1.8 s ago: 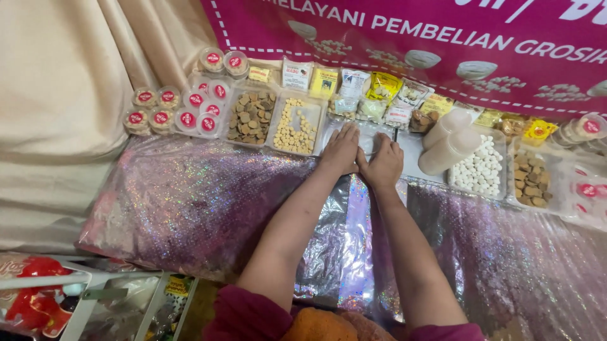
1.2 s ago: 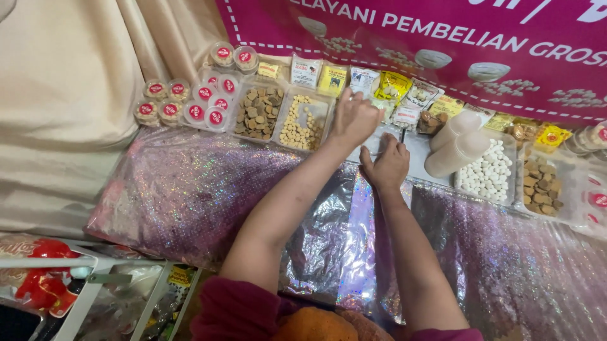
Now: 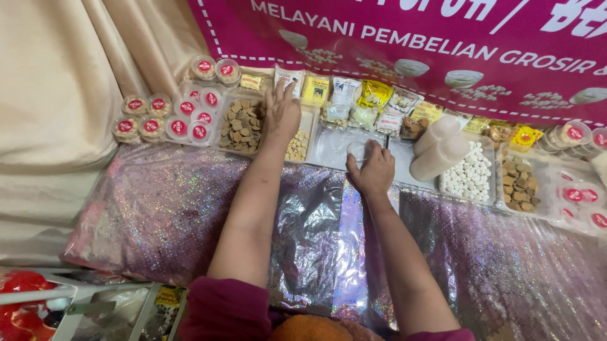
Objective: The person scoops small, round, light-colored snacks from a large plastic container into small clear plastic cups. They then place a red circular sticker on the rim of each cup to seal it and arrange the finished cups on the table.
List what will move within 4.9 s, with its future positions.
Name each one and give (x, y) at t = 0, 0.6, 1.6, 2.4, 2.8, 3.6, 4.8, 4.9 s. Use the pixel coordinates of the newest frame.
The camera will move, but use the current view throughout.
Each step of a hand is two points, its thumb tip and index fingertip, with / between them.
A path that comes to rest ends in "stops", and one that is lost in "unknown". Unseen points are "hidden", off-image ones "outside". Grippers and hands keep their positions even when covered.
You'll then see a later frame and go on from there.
left hand: (296, 111)/(293, 107) (362, 140)/(355, 136) (361, 140)/(358, 142) (364, 143)/(360, 145) (361, 145)/(356, 147) (294, 119)/(291, 116) (363, 139)/(360, 137) (364, 147)/(359, 146)

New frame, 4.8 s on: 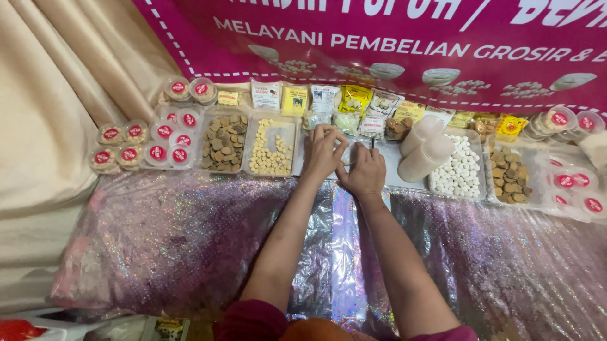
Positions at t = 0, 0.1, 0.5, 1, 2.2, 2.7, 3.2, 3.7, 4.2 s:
left hand: (346, 144)/(342, 142) (348, 152)/(343, 151) (346, 148)/(341, 149) (350, 149)/(348, 143) (269, 125)/(267, 118) (265, 117)/(266, 120) (273, 120)/(270, 122) (279, 114)/(275, 116) (352, 138)/(350, 137)
right hand: (339, 160)/(356, 143) (343, 156)/(356, 143) (344, 155)/(360, 139) (349, 150)/(366, 139) (346, 153)/(367, 135) stops

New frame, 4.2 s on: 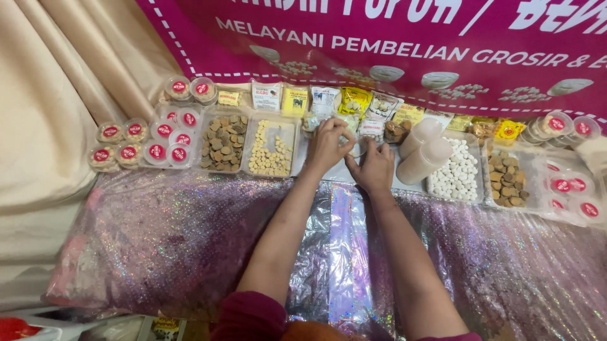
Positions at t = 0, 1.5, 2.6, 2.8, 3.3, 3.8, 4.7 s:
left hand: (352, 142)/(350, 141) (355, 143)/(351, 149) (357, 147)/(352, 151) (350, 141)/(348, 137) (338, 139)/(330, 145) (341, 149)/(353, 129) (286, 145)/(288, 147)

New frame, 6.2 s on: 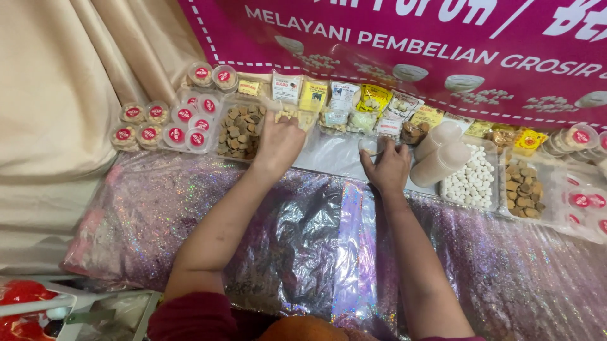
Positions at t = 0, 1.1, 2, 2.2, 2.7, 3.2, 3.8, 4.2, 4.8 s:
left hand: (293, 131)/(295, 139) (307, 121)/(298, 118) (376, 147)/(373, 143) (377, 147)/(373, 146) (376, 142)/(370, 145) (376, 142)/(372, 147) (364, 134)/(363, 138) stops

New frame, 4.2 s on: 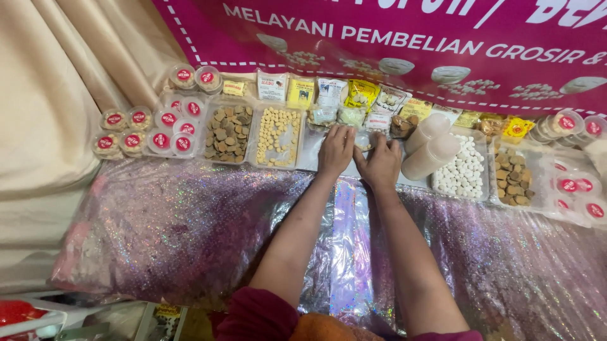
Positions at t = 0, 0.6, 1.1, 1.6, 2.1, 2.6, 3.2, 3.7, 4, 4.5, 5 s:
left hand: (354, 129)/(353, 132) (356, 132)/(354, 131) (283, 119)/(285, 115) (268, 120)/(269, 122) (285, 118)/(284, 117) (359, 138)/(357, 136) (360, 140)/(356, 134) (361, 133)/(360, 135) (365, 138)/(360, 143) (362, 137)/(358, 135) (357, 133)/(355, 128)

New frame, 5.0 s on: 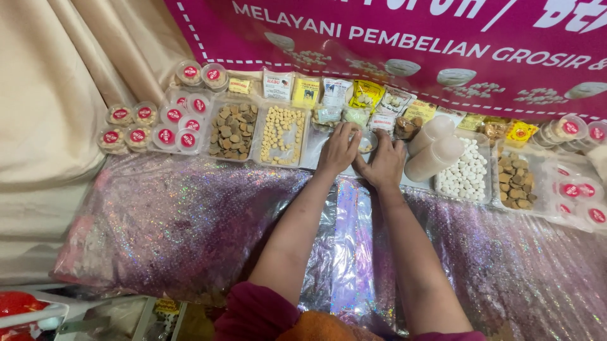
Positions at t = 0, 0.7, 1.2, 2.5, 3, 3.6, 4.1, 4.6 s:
left hand: (361, 134)/(359, 129) (363, 135)/(360, 127) (362, 135)/(360, 128) (366, 136)/(362, 125) (286, 123)/(282, 114) (285, 124)/(286, 120) (331, 118)/(337, 109) (376, 143)/(383, 133)
right hand: (355, 153)/(378, 131) (361, 145)/(384, 130) (359, 138)/(381, 134) (361, 147)/(385, 138) (358, 147)/(383, 137) (358, 148)/(383, 139) (359, 148)/(382, 139) (366, 149)/(381, 140)

